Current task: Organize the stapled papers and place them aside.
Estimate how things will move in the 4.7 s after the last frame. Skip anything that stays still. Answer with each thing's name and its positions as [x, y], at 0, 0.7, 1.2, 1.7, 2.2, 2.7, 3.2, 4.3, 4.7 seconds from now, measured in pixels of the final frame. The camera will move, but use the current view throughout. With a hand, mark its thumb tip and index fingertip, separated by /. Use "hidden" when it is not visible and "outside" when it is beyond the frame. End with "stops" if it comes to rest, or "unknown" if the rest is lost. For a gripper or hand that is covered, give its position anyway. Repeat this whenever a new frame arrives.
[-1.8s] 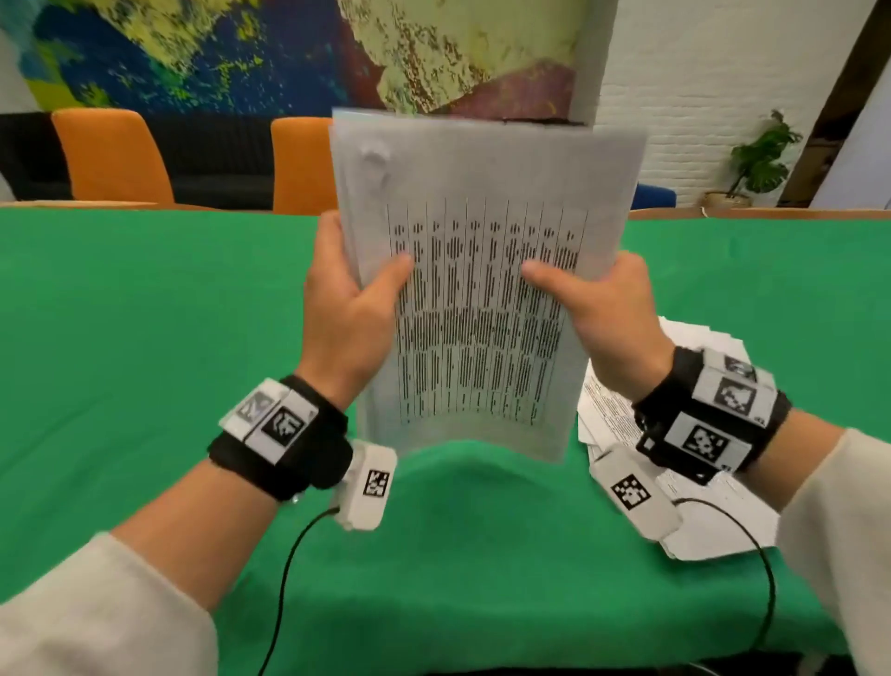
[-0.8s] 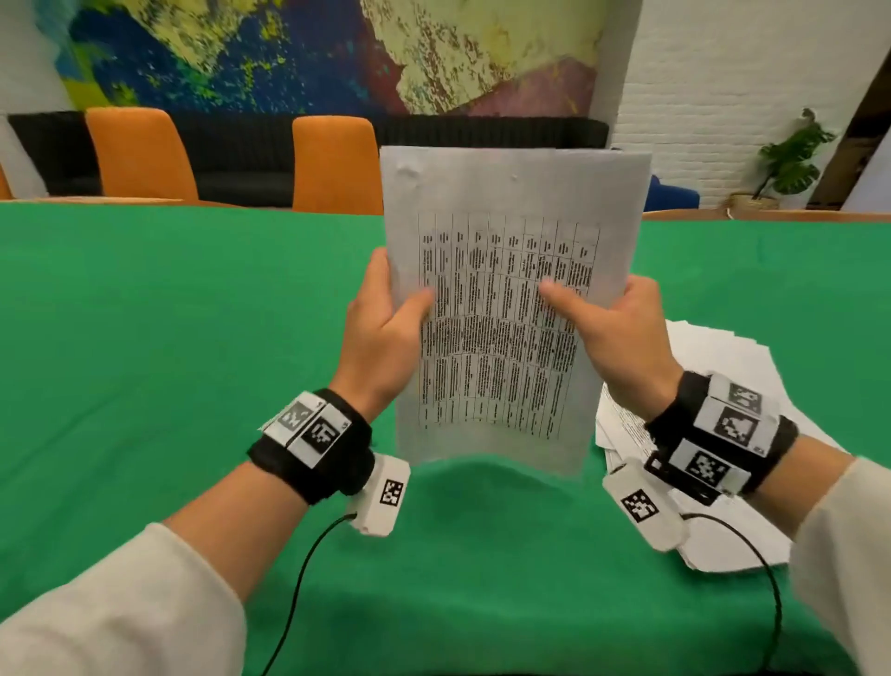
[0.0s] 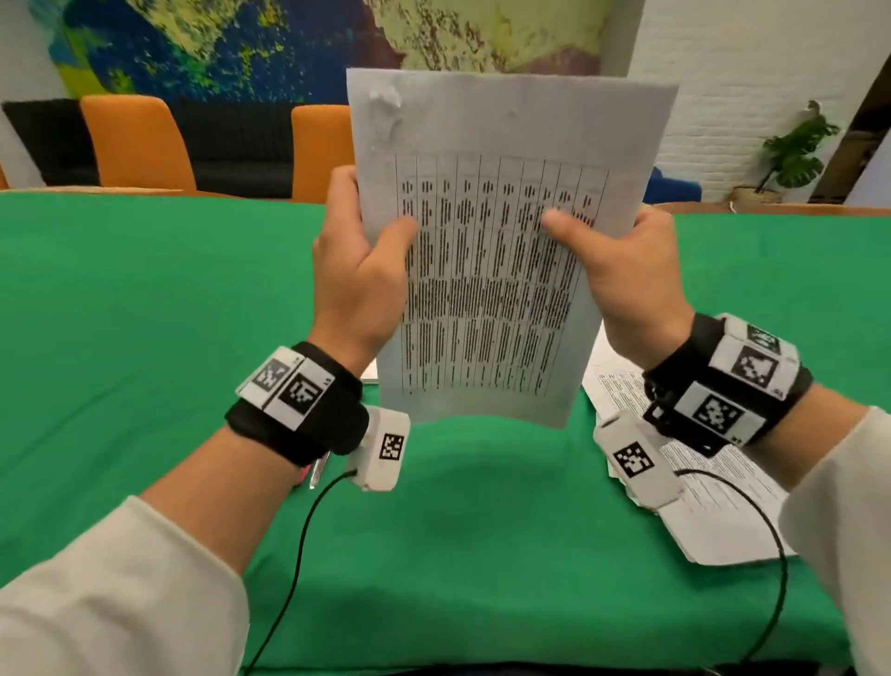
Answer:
printed paper packet: [494, 255] [491, 306] [488, 305] [478, 304] [480, 368] [487, 433] [488, 439] [491, 446] [491, 446]
pink stapler: [309, 474] [309, 474] [309, 474] [309, 474] [309, 474] [309, 474] [353, 424] [433, 264] [387, 291]
left hand: [405, 222]/[399, 194] [417, 287]/[411, 254] [418, 274]/[412, 247] [407, 287]/[412, 264] [413, 333]/[422, 332] [336, 375]/[310, 370] [353, 437]/[328, 417] [454, 251]/[431, 271] [393, 263]/[395, 299]
right hand: [553, 219]/[551, 200] [544, 260]/[543, 245] [536, 266]/[535, 248] [520, 277]/[521, 256] [521, 337]/[512, 323] [522, 412]/[512, 408] [523, 418]/[509, 408] stops

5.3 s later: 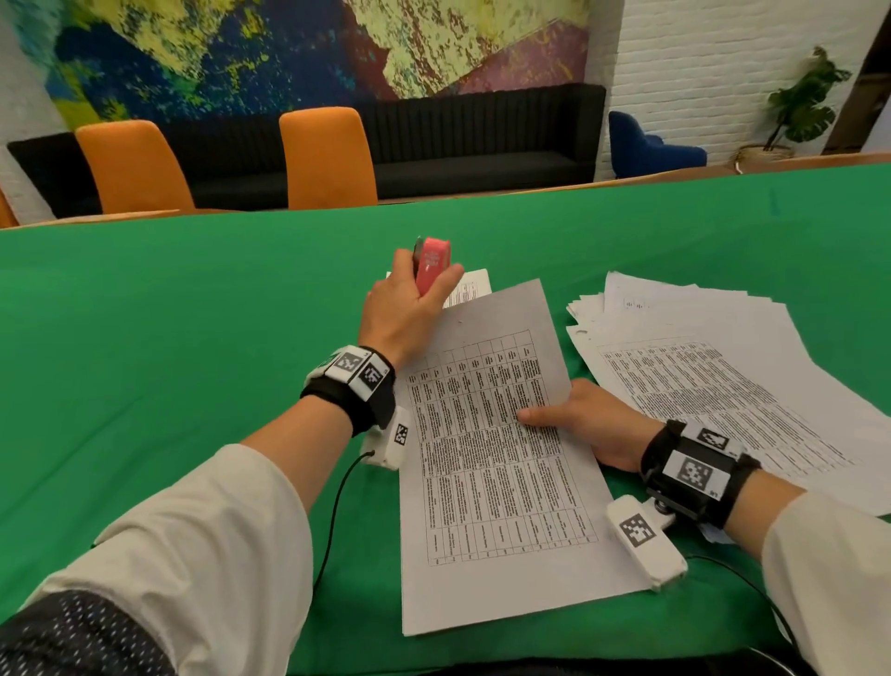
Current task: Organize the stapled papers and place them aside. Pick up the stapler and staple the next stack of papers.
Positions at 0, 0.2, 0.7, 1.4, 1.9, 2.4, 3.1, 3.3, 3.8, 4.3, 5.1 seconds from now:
printed paper packet: [494, 443] [494, 442] [494, 442] [492, 442] [499, 428] [496, 345] [422, 287] [428, 301] [434, 318] stops
pink stapler: [430, 270] [385, 288] [379, 306] [382, 301] [357, 418] [355, 433] stops
left hand: [456, 264]/[428, 281] [405, 275]/[397, 304] [397, 288]/[398, 317] [406, 287]/[403, 314] [368, 424]/[371, 414] [411, 361]/[405, 333] [376, 328]/[374, 323] [376, 324]/[375, 323] [390, 376]/[375, 345] [363, 383]/[385, 352] [411, 394]/[381, 390]
right hand: [522, 415]/[509, 403] [522, 412]/[510, 401] [522, 410]/[509, 400] [523, 410]/[510, 399] [531, 401]/[517, 392] [544, 328]/[526, 315] [491, 327]/[494, 326] [495, 342]/[500, 327] [482, 359]/[486, 335] [492, 375]/[491, 359] [574, 353]/[596, 319]

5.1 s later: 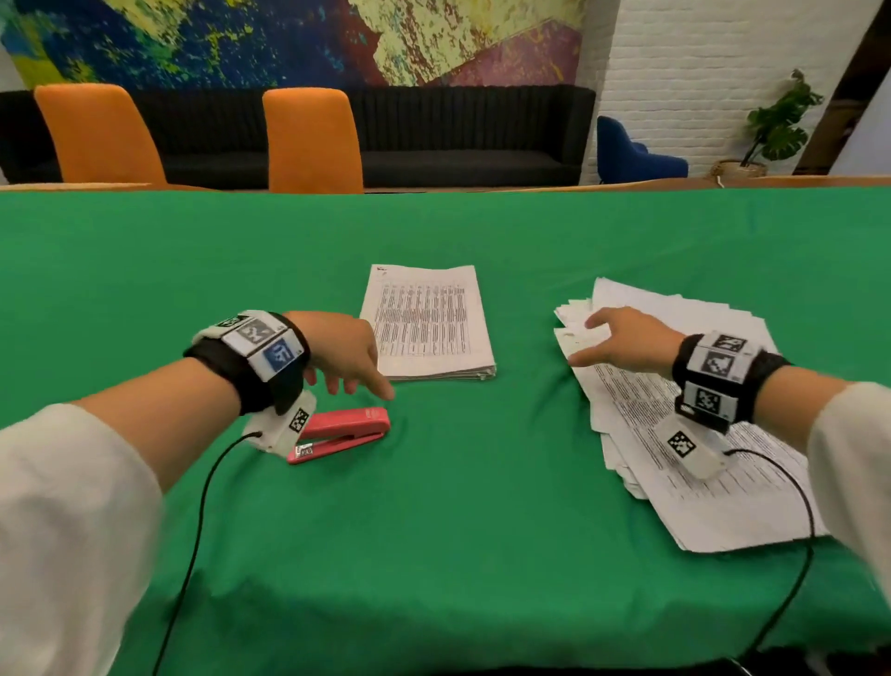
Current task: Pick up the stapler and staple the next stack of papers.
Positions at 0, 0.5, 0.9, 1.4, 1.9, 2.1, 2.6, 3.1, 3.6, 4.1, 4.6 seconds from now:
pink stapler: [338, 433] [379, 456] [375, 439] [338, 439] [394, 411] [439, 426] [494, 446] [490, 449] [455, 446] [441, 380] [445, 366]
printed paper packet with torn edge: [703, 432] [690, 521] [686, 528] [653, 512] [597, 533] [602, 532] [606, 532] [612, 536] [607, 540] [589, 533] [589, 533]
left hand: [397, 396]/[365, 390] [373, 439]/[405, 450] [397, 446]/[386, 383] [331, 444]/[339, 421] [391, 425]/[400, 389] [439, 435]/[440, 412] [480, 446]/[489, 433] [476, 449]/[480, 438] [444, 449]/[446, 435] [458, 380]/[436, 379] [469, 365]/[426, 363]
right hand: [564, 360]/[586, 326] [598, 461]/[566, 413] [621, 453]/[616, 410] [588, 418]/[582, 401] [497, 522]/[452, 451] [505, 519]/[487, 438] [542, 523]/[518, 396] [543, 520]/[510, 409] [544, 519]/[516, 410] [493, 399]/[491, 380] [466, 382]/[453, 389]

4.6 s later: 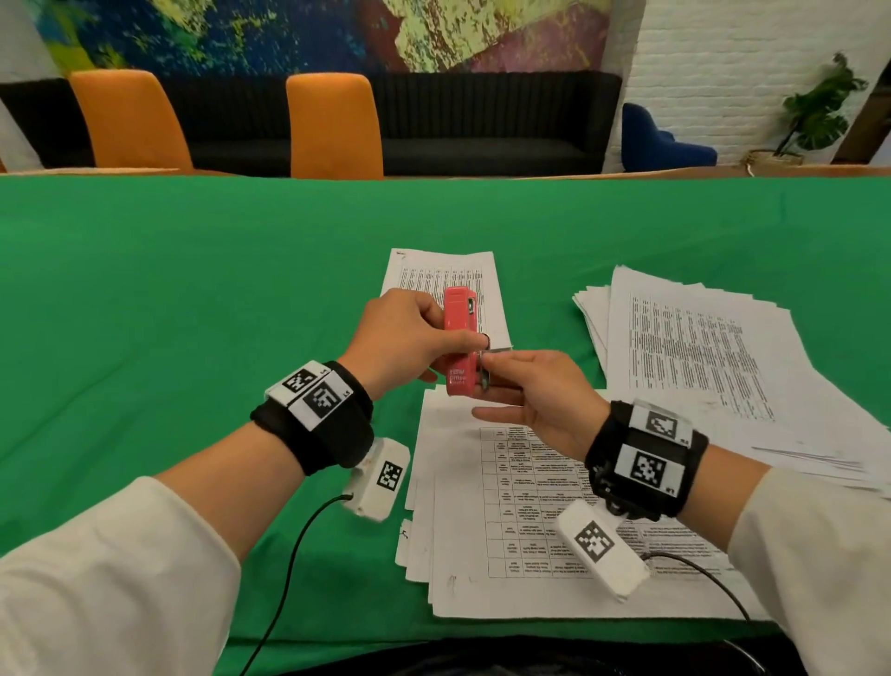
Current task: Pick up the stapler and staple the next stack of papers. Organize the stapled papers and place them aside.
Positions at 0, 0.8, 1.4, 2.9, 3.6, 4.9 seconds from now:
pink stapler: [462, 342] [385, 405] [295, 413] stops
printed paper packet with torn edge: [592, 505] [592, 505] [605, 507] [599, 509] [615, 509] [522, 316]
left hand: [486, 342]/[443, 340] [402, 408]/[381, 389] [488, 491]/[509, 432] [484, 500]/[511, 438] [492, 496]/[508, 438] [364, 241]/[400, 252]
right hand: [482, 359]/[469, 366] [572, 406]/[567, 413] outside/[889, 650] outside [585, 417]/[568, 379] [611, 304]/[601, 284]

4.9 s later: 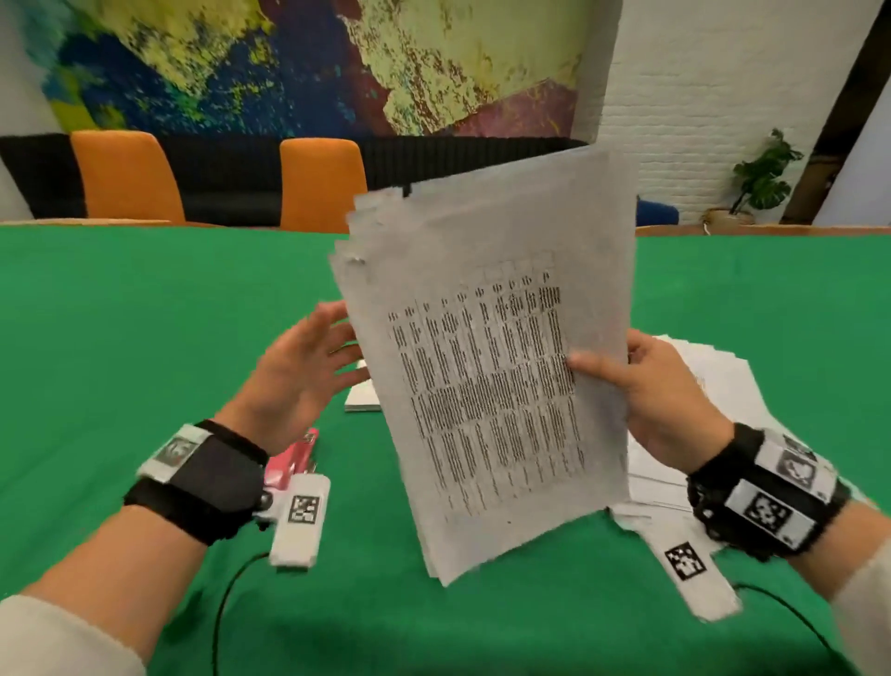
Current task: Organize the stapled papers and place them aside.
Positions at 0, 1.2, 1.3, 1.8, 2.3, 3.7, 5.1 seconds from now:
printed paper packet with torn edge: [494, 369] [448, 246] [447, 273] [454, 283] [462, 297] [447, 326] [458, 328]
left hand: [348, 304]/[382, 310] [376, 164]/[358, 139] [367, 176]/[347, 159] [363, 239]/[362, 215] [364, 291]/[373, 279] [388, 299]/[382, 271] [386, 299]/[395, 280]
right hand: [574, 359]/[567, 339] [509, 194]/[514, 171] [505, 210]/[517, 186] [517, 230]/[522, 211] [522, 288]/[524, 271] [498, 293]/[491, 268] [502, 296]/[500, 281]

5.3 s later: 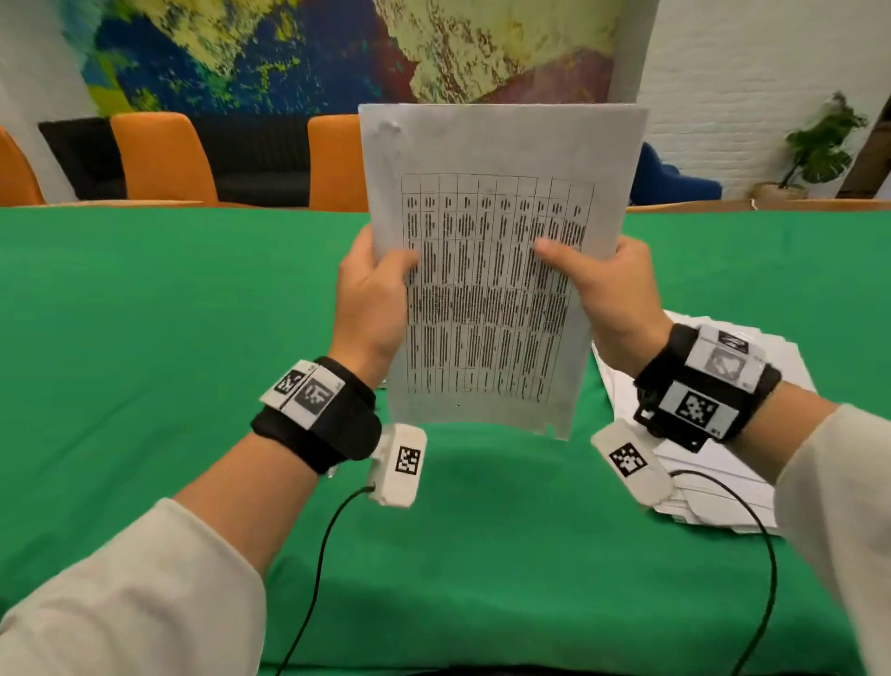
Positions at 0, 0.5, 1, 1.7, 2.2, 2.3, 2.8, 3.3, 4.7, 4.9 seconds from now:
pink stapler: [319, 445] [319, 445] [319, 445] [323, 433] [360, 383] [372, 345] [366, 264] [427, 267] [425, 290] [403, 299]
printed paper packet with torn edge: [491, 275] [489, 305] [492, 317] [506, 429] [504, 427] [503, 428] [503, 430] [505, 436] stops
left hand: [409, 253]/[420, 228] [416, 300]/[422, 282] [423, 337]/[431, 325] [343, 439]/[305, 446] [345, 388]/[349, 346] [362, 343]/[355, 314] [383, 263]/[367, 252] [436, 259]/[428, 271] [439, 283]/[437, 301] [412, 297]/[405, 304]
right hand: [542, 247]/[543, 231] [530, 295]/[532, 282] [531, 316]/[527, 300] [533, 410]/[529, 415] [535, 411]/[527, 409] stops

